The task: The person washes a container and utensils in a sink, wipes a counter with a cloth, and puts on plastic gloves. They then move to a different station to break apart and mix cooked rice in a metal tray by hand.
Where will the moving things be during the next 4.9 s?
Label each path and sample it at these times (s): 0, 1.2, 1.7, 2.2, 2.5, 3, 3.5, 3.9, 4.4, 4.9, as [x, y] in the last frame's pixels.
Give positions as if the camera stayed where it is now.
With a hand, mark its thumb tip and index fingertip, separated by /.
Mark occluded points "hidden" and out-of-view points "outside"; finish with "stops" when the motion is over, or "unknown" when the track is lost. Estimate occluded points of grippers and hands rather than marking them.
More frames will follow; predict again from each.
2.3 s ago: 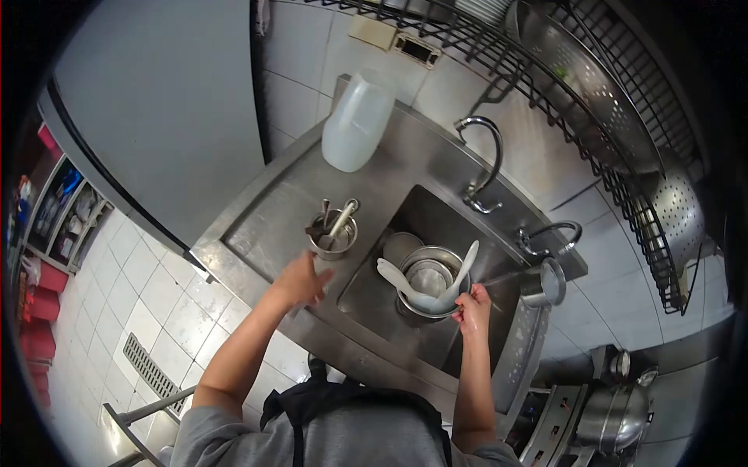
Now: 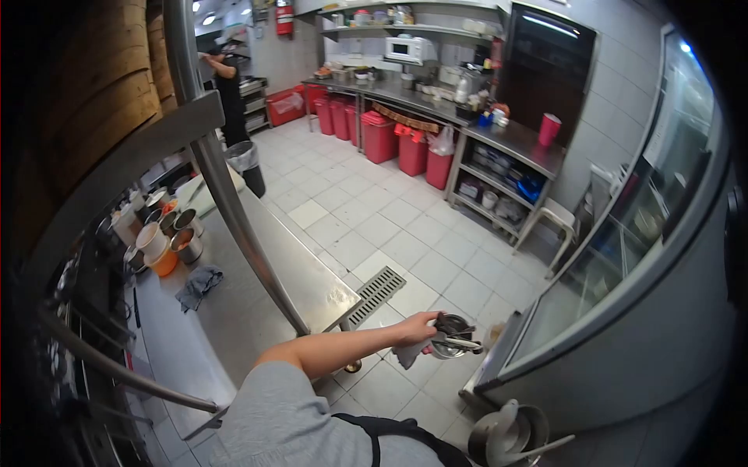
steel pot with white rice paddles: [510, 437] hidden hidden [504, 170] [481, 147] [455, 119] [442, 104] [431, 98] stops
small steel cup with utensils: [450, 335] hidden hidden [396, 162] [390, 157] [385, 138] [391, 122] [395, 116] [430, 97] [459, 107]
white wiping cloth: [408, 353] hidden hidden [397, 180] [393, 173] [384, 150] [390, 132] [404, 116] [419, 99] [449, 110]

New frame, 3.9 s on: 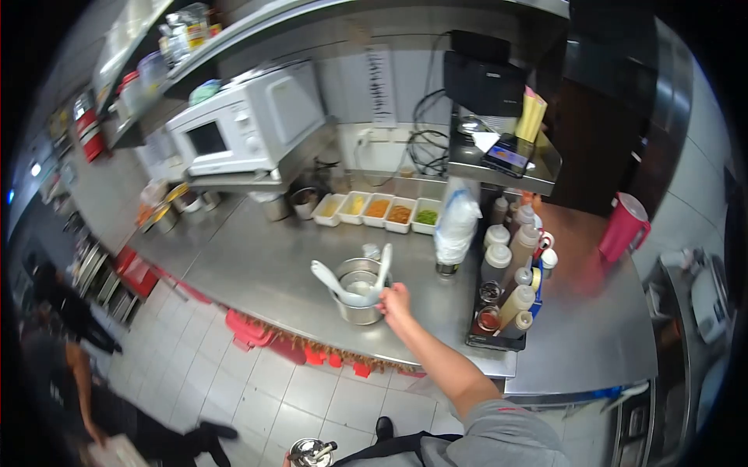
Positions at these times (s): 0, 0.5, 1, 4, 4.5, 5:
steel pot with white rice paddles: [361, 291] [358, 255] stops
small steel cup with utensils: [311, 454] [370, 325] [453, 284] stops
white wiping cloth: [338, 462] [341, 359] [433, 313] [405, 311] stops
white paper towel: hidden hidden hidden hidden [377, 257] [406, 285]
left hand: [302, 465]/[298, 457] [348, 330]/[355, 310] [443, 286]/[445, 272] unknown
right hand: [381, 292]/[389, 287] [414, 296]/[415, 298] [506, 402]/[507, 402] unknown

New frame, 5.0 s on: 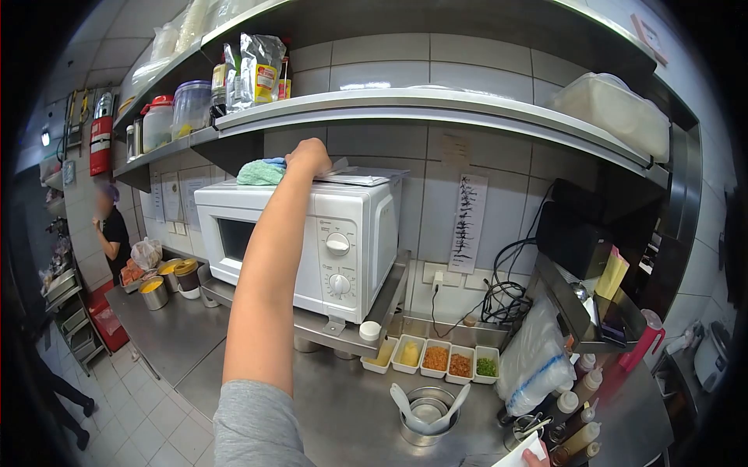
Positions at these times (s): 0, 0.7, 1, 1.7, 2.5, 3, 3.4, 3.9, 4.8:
white paper towel: [522, 454] [484, 466] outside outside outside outside outside [596, 443] [566, 461]
white paper towel: [335, 166] [403, 435] [384, 445] [384, 446] outside outside outside [594, 445] [568, 457]
left hand: [326, 164]/[318, 157] [384, 427]/[384, 429] [377, 453]/[371, 442] [383, 463]/[380, 459] outside outside [568, 445]/[580, 456] [576, 453]/[595, 426] [551, 461]/[561, 447]
right hand: [525, 453]/[529, 439] [501, 460]/[507, 439] [485, 464]/[503, 448] outside outside outside outside [609, 436]/[615, 419] [628, 328]/[626, 318]

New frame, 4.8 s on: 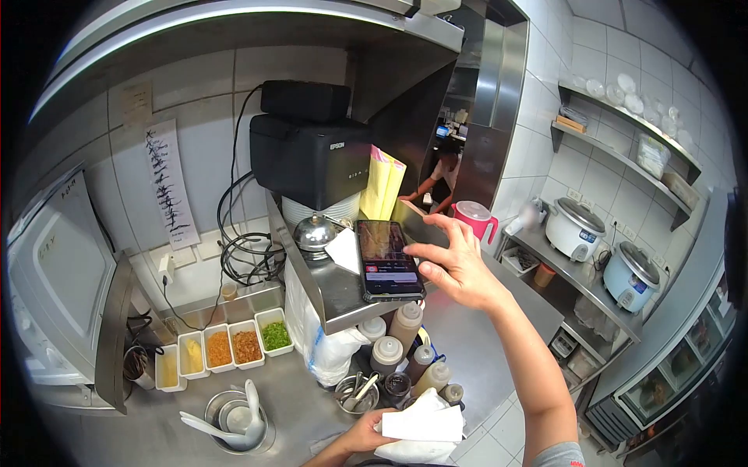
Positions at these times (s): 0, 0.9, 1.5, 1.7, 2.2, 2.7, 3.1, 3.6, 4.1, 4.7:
white paper towel: [421, 432] [444, 416] [436, 422] [434, 432] [439, 423] [438, 422] [440, 422] [456, 417] [450, 432] [409, 446]
white paper towel: [422, 424] [446, 419] [442, 423] [455, 420] [443, 424] [438, 422] [440, 422] [459, 415] [450, 432] [409, 446]
left hand: [400, 439]/[405, 417] [434, 404]/[436, 397] [435, 419]/[433, 399] [430, 427]/[433, 403] [412, 408]/[423, 396] [376, 389]/[427, 385] [424, 420]/[436, 390] [419, 416]/[418, 384] [425, 432]/[429, 416] [383, 435]/[368, 405]
right hand: [422, 271]/[415, 251] [458, 429]/[473, 397] [470, 416]/[460, 409] [484, 403]/[476, 401] [480, 409]/[477, 409] [466, 419]/[474, 397] [457, 422]/[474, 397] [473, 418]/[474, 401] [472, 441]/[483, 407] [431, 438]/[443, 431]

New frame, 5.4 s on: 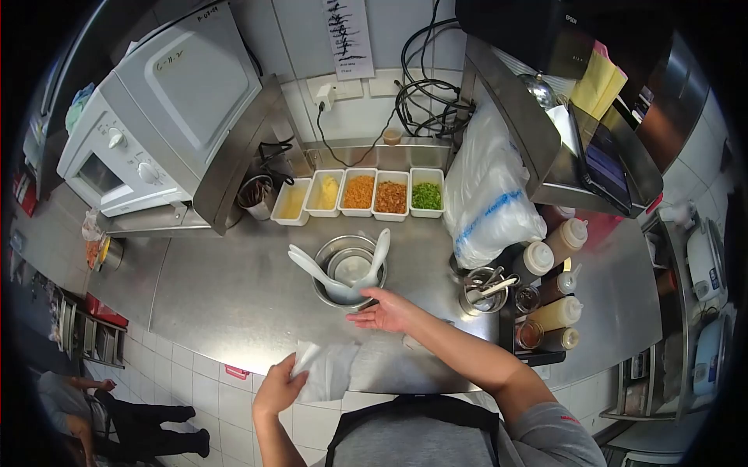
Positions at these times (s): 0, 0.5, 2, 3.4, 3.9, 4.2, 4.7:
steel pot with white rice paddles: [349, 272] [382, 292] [653, 432] [698, 280] [689, 231] stops
white paper towel: [324, 370] [285, 327] [679, 367] [680, 236] stops
white paper towel: [324, 370] [285, 327] [679, 367] [680, 236] stops
left hand: [306, 374]/[306, 356] [264, 341]/[259, 331] [671, 357]/[669, 363] [673, 238]/[669, 230] [672, 243]/[670, 231] [671, 240]/[668, 228] [666, 257]/[667, 247]
right hand: [364, 295]/[360, 301] [413, 327]/[392, 325] [643, 446]/[640, 438] [699, 296]/[694, 293] [689, 240]/[684, 237] [685, 237]/[680, 235] [683, 292]/[675, 292]

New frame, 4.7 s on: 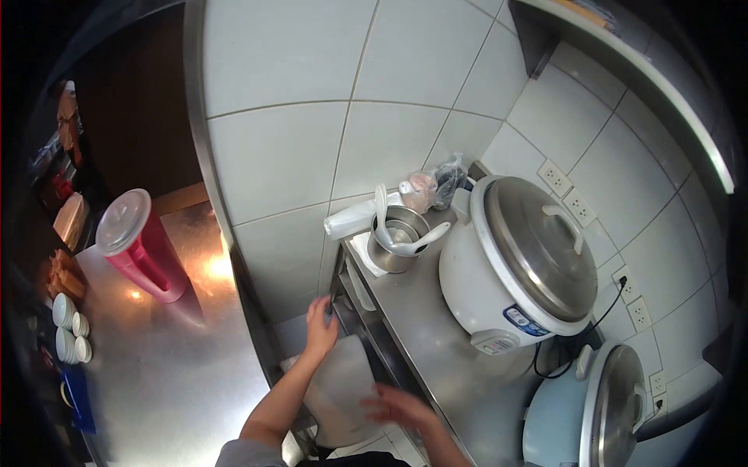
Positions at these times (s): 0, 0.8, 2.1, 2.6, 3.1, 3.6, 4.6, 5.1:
left hand: [334, 319]/[328, 300] outside unknown
right hand: [387, 392]/[374, 385] outside unknown

